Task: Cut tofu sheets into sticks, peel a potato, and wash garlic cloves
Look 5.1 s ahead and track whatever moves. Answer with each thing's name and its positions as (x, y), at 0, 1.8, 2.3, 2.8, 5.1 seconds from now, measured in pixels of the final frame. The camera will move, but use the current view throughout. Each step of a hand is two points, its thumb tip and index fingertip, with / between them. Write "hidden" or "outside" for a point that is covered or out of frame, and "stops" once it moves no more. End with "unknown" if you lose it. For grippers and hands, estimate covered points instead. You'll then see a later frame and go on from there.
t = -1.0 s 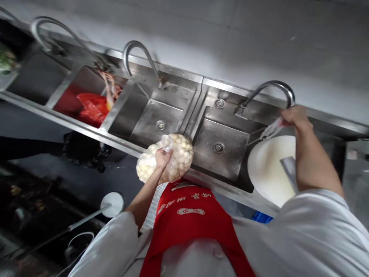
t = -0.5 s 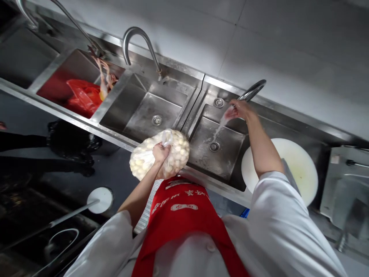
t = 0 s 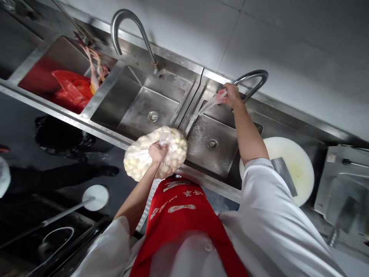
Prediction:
curved steel faucet spout: (255, 75) (259, 90) stops
round metal sink stopper: (218, 99) (218, 99) (218, 99) (218, 99) (213, 143)
right hand: (222, 84)/(220, 90) (205, 143)/(206, 142) unknown

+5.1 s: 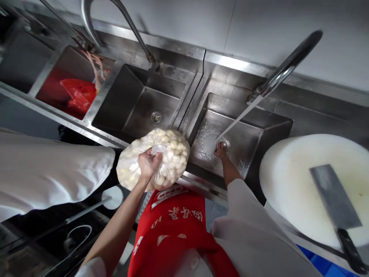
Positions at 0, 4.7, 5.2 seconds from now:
clear plastic bag of garlic cloves: (153, 159) (185, 172) (181, 172)
round metal sink stopper: (222, 144) (227, 155) (227, 155)
left hand: (158, 153)/(156, 157) (169, 166)/(167, 166) (169, 166)/(166, 166)
right hand: (216, 153)/(219, 144) (198, 181)/(198, 178) (209, 186)/(205, 178)

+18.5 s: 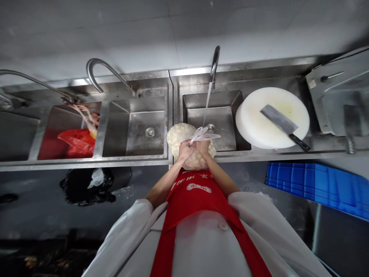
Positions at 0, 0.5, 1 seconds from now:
right hand: (197, 140)/(196, 138) (199, 138)/(199, 133) (213, 138)/(210, 134)

